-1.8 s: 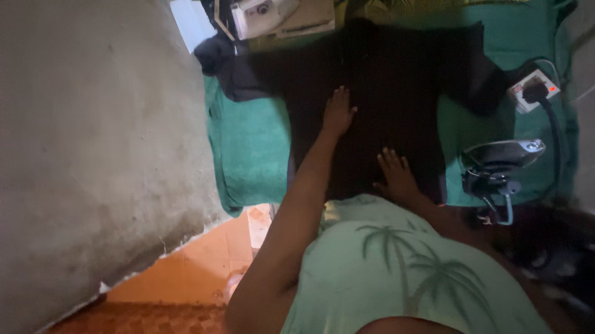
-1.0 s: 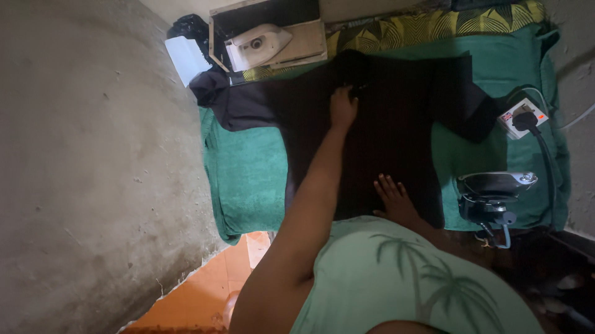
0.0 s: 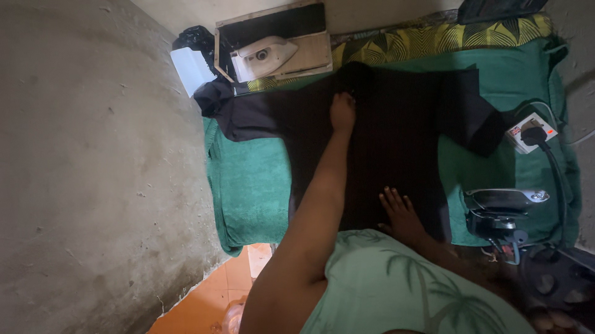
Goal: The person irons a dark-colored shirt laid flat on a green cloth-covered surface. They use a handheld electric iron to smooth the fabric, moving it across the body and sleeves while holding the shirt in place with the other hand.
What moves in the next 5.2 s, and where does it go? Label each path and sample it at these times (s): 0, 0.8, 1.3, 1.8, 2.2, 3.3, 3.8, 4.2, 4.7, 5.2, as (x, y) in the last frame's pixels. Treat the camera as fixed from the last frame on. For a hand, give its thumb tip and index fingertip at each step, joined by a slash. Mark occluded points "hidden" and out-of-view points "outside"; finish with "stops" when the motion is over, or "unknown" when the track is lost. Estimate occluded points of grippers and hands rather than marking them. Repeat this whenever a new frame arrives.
dark short-sleeved shirt: (363, 150) (365, 152) (364, 150) (361, 137) (365, 133) (352, 134) (365, 150) (374, 160) (380, 174) (376, 171)
left hand: (350, 99)/(349, 99) (365, 119)/(365, 109) (366, 87)/(365, 80) (357, 63)/(357, 44) (355, 65)/(352, 53) (295, 91)/(298, 79) (342, 162)/(326, 140) (323, 213)/(308, 196) (300, 239)/(297, 243) (299, 245)/(289, 245)
right hand: (380, 225)/(383, 195) (382, 226)/(385, 195) (391, 147)/(396, 131) (397, 90)/(408, 68) (384, 90)/(403, 66) (373, 141)/(384, 120) (383, 204)/(399, 181) (416, 222)/(436, 200) (460, 239)/(465, 246) (455, 255)/(456, 261)

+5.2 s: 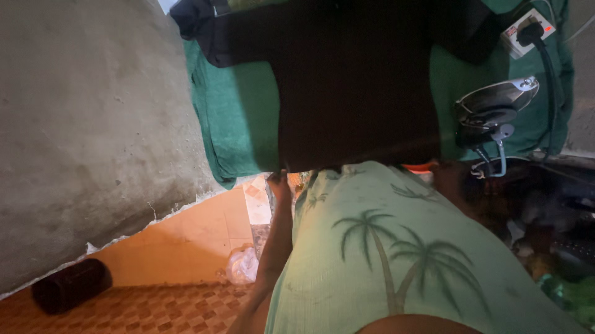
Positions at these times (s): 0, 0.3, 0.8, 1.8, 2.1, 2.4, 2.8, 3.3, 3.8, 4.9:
black and silver electric iron: (493, 111) (493, 111) (493, 111) (444, 94) (381, 112) (378, 114) (377, 116) (371, 93) (380, 121) (370, 89)
left hand: (283, 165)/(274, 167) (288, 172)/(281, 169) (265, 180)/(262, 181) (359, 161)/(351, 129) (356, 156)/(348, 126) (354, 154)/(347, 125) (353, 154)/(346, 125) (354, 153)/(346, 125) (324, 130)/(308, 114) (284, 112)/(275, 114)
right hand: (433, 162)/(434, 169) (434, 164)/(441, 167) (470, 155)/(488, 158) (453, 96)/(458, 92) (383, 104)/(396, 94) (370, 109)/(380, 87) (371, 105)/(384, 95) (369, 76)/(383, 64) (376, 117)/(386, 99) (366, 76)/(378, 65)

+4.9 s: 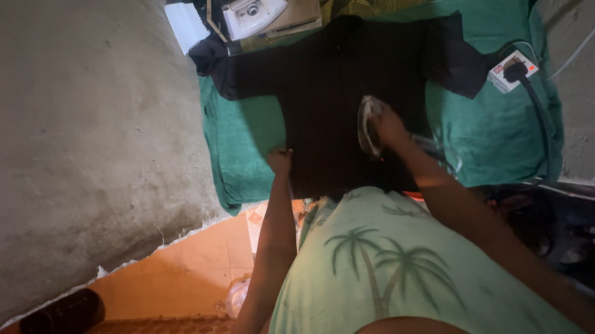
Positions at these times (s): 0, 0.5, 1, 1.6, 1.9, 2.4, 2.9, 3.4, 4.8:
black and silver electric iron: (374, 126) (376, 158) (378, 148) (415, 142) (423, 156) (411, 128) (416, 123) (415, 82) (390, 76)
left hand: (293, 147)/(284, 149) (291, 140)/(282, 140) (288, 139)/(281, 137) (289, 140)/(281, 137) (290, 138)/(282, 136) (365, 166)/(356, 143) (385, 188)/(391, 157) (389, 189)/(394, 157) (328, 147)/(302, 127)
right hand: (371, 116)/(381, 106) (372, 147)/(383, 134) (373, 139)/(382, 126) (417, 131)/(427, 127) (424, 146)/(434, 145) (413, 113)/(423, 113) (413, 107)/(423, 99) (417, 67)/(429, 64) (392, 58)/(405, 56)

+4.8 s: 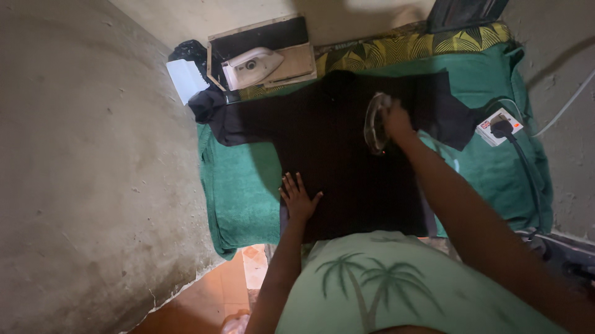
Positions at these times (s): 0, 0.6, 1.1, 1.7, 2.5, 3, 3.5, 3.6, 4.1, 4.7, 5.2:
black and silver electric iron: (379, 123) (375, 105) (373, 117) (366, 136) (368, 124) (364, 110) (362, 107) (364, 106) (366, 95) (377, 89) (368, 86)
left hand: (322, 192)/(295, 172) (323, 191)/(296, 172) (323, 192)/(296, 172) (321, 192)/(295, 173) (352, 81)/(346, 76) (342, 76)/(339, 75) (348, 111)/(348, 100) (349, 125)/(349, 112) (367, 146)/(351, 122) stops
right hand: (380, 107)/(392, 105) (374, 85)/(386, 80) (371, 102)/(382, 97) (364, 124)/(374, 117) (361, 113)/(369, 101) (363, 95)/(373, 90) (362, 90)/(373, 89) (361, 94)/(372, 91) (366, 76)/(378, 73) (376, 69)/(386, 66) (367, 64)/(376, 65)

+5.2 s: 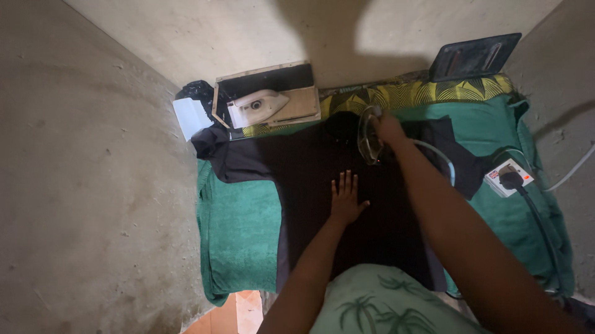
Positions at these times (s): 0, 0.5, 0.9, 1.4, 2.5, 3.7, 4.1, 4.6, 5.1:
black and silver electric iron: (372, 135) (369, 164) (369, 185) (371, 191) (384, 227) (423, 254) (410, 256) (389, 207) (386, 226)
left hand: (370, 201)/(355, 173) (364, 195)/(353, 173) (353, 199)/(344, 178) (348, 198)/(340, 178) (347, 196)/(340, 177) (396, 216)/(387, 191) (371, 259)/(368, 235) (301, 254)/(287, 245) (340, 234)/(316, 217)
right hand: (371, 115)/(381, 115) (367, 151)/(378, 148) (366, 172)/(378, 164) (367, 181)/(376, 168) (377, 219)/(389, 203) (422, 250)/(435, 239) (406, 253)/(416, 237) (387, 193)/(396, 182) (381, 216)/(389, 202)

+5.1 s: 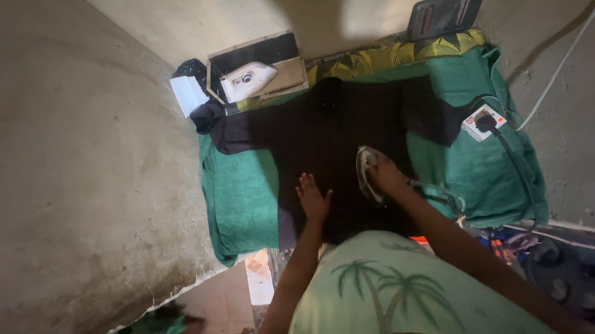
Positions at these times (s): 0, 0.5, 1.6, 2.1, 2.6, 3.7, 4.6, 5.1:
black and silver electric iron: (374, 174) (365, 159) (372, 189) (363, 171) (372, 170) (372, 170) (362, 152) (365, 186)
left hand: (332, 188)/(309, 174) (338, 197)/(320, 177) (336, 200)/(319, 178) stops
right hand: (368, 165)/(376, 153) (361, 147)/(371, 137) (366, 181)/(375, 167) (358, 158)/(369, 148) (414, 136)/(418, 143) (384, 174)/(386, 165) (360, 138)/(371, 131) (362, 178)/(371, 165)

